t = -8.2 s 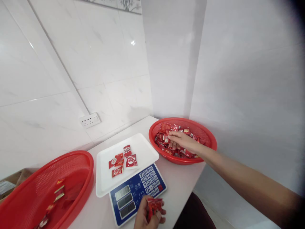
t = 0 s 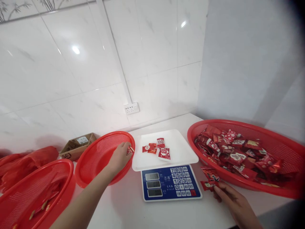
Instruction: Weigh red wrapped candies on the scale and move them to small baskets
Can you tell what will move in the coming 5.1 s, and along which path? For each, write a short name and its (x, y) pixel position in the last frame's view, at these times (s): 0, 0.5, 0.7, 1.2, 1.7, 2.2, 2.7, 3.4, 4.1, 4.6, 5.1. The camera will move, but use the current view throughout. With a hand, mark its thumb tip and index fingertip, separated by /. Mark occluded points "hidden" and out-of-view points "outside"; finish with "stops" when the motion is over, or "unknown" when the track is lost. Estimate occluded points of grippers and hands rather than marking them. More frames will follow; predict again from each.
small red and white candy: (130, 150) (120, 150) stops
red candy with round white logo: (146, 149) (147, 145) (147, 145) (130, 148) (109, 168) stops
red candy with white characters: (161, 142) (161, 142) (161, 142) (161, 142) (161, 142) (161, 142) (161, 142) (161, 142) (159, 140) (144, 146) (121, 146)
left hand: (130, 152)/(132, 149) (151, 146)/(149, 142) (150, 146)/(148, 144) (133, 149)/(136, 146) (150, 153)/(150, 153) (139, 149)/(140, 145) (150, 147)/(153, 145) (148, 142)/(144, 141) (163, 143)/(162, 138) (145, 146)/(145, 144) (122, 147)/(124, 144)
right hand: (213, 187)/(213, 193) (212, 187)/(211, 191) (212, 187)/(211, 191) (211, 187)/(210, 191) (210, 188)/(209, 191) (211, 189)/(210, 192) (210, 188)/(208, 191) (208, 188)/(207, 189) (208, 189)/(204, 188) stops

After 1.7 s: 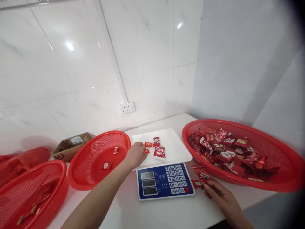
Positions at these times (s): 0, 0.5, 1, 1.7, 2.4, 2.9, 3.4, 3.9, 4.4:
red candy with white characters: (156, 142) (156, 142) (156, 142) (156, 142) (154, 139) (139, 145) (117, 146) (115, 158) (115, 158)
left hand: (146, 152)/(146, 152) (135, 149)/(136, 144) (146, 146)/(149, 145) (143, 141)/(140, 141) (159, 142)/(157, 137) (141, 145)/(140, 143) (117, 147)/(119, 144) (152, 159)/(157, 146) (161, 156)/(162, 152)

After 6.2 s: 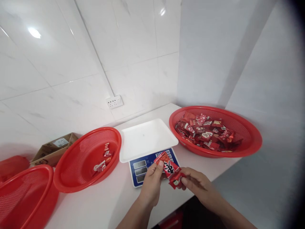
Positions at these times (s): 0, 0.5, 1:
large orange-red candy packet: (165, 163) (157, 146) (143, 141)
small red candy with pale label: (176, 181) (166, 148) (134, 128)
left hand: (162, 160)/(172, 163) (136, 160)/(128, 152) (98, 169)/(97, 164)
right hand: (180, 177)/(175, 181) (168, 144)/(167, 150) (138, 128)/(138, 131)

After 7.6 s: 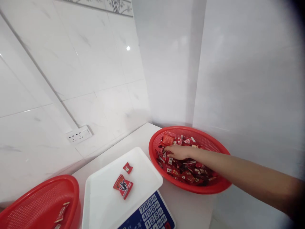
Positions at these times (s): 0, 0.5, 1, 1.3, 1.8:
red 520 heart candy: hidden (161, 151) (153, 155) (134, 206) (134, 213)
right hand: (170, 158)/(164, 153) (161, 149)/(161, 147) (158, 158)/(153, 152) (139, 211)/(135, 196) (135, 207)/(146, 216)

